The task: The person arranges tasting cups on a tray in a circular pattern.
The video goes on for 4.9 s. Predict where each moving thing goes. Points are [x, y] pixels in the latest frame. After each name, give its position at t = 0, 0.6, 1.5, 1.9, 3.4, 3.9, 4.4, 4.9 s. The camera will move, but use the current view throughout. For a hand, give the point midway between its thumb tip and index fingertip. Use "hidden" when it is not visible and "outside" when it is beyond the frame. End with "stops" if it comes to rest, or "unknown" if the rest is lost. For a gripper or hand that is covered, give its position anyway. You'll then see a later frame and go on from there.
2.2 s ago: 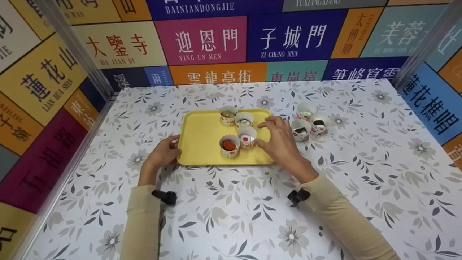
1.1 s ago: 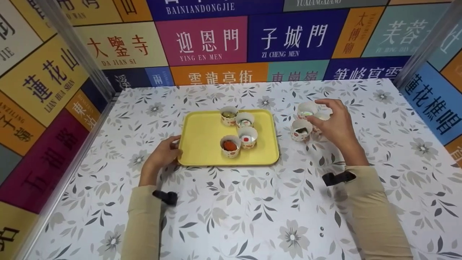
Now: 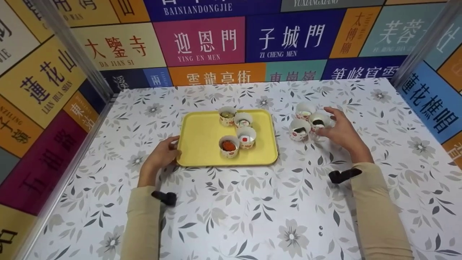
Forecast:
paper cup with seaweed-wrapped rice ball: [319, 123] [320, 123] [323, 118] [319, 114] [263, 121] [240, 121] [226, 120] [214, 124]
right hand: [324, 116] [321, 116] [326, 110] [322, 106] [266, 115] [242, 114] [228, 114] [216, 120]

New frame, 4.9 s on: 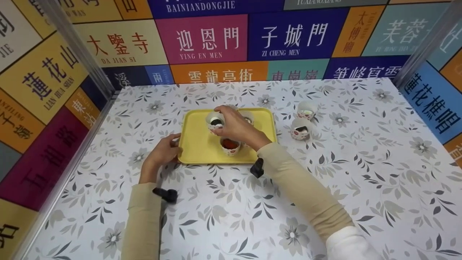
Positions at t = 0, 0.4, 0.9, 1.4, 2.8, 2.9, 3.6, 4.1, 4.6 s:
paper cup with seaweed-wrapped rice ball: [216, 122] [211, 128] [210, 137] stops
right hand: [218, 117] [213, 123] [215, 133] [214, 127] [296, 102] [300, 105] [305, 116] [303, 121] [302, 121]

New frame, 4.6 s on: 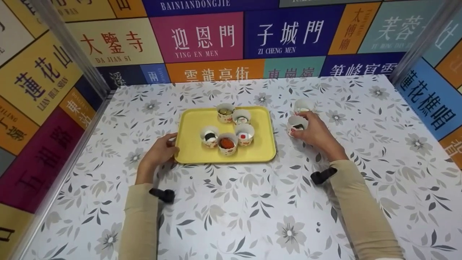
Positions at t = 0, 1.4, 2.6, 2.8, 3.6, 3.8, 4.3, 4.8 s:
paper cup with dark-topped sushi piece: [297, 126] [264, 112] [215, 111] [212, 111] [206, 117] [206, 119] [204, 125] [205, 128]
right hand: [298, 119] [265, 107] [217, 105] [215, 106] [208, 113] [209, 115] [210, 119] [210, 121]

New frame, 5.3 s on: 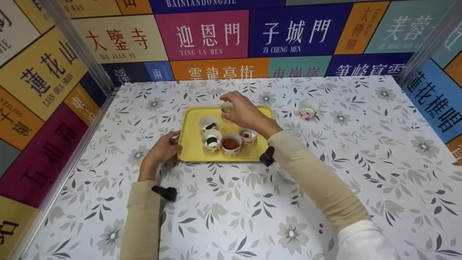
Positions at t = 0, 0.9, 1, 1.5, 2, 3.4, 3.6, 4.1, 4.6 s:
paper cup with pale green food: [308, 110] [308, 110] [308, 110] [308, 110] [308, 109] [307, 109] [306, 109] [299, 108] [284, 109]
right hand: [225, 104] [282, 95] [289, 94] [309, 94] [312, 100] [312, 102] [312, 102] [303, 99] [287, 100]

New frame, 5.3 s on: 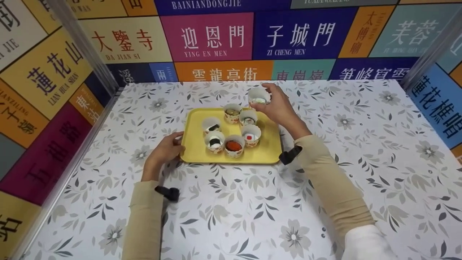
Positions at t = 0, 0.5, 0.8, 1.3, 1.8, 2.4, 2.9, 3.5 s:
paper cup with pale green food: [258, 97] [235, 95] [222, 98] [215, 101] [214, 106] [214, 112] stops
right hand: [261, 91] [237, 90] [224, 93] [217, 97] [217, 101] [215, 108] [217, 109] [220, 107]

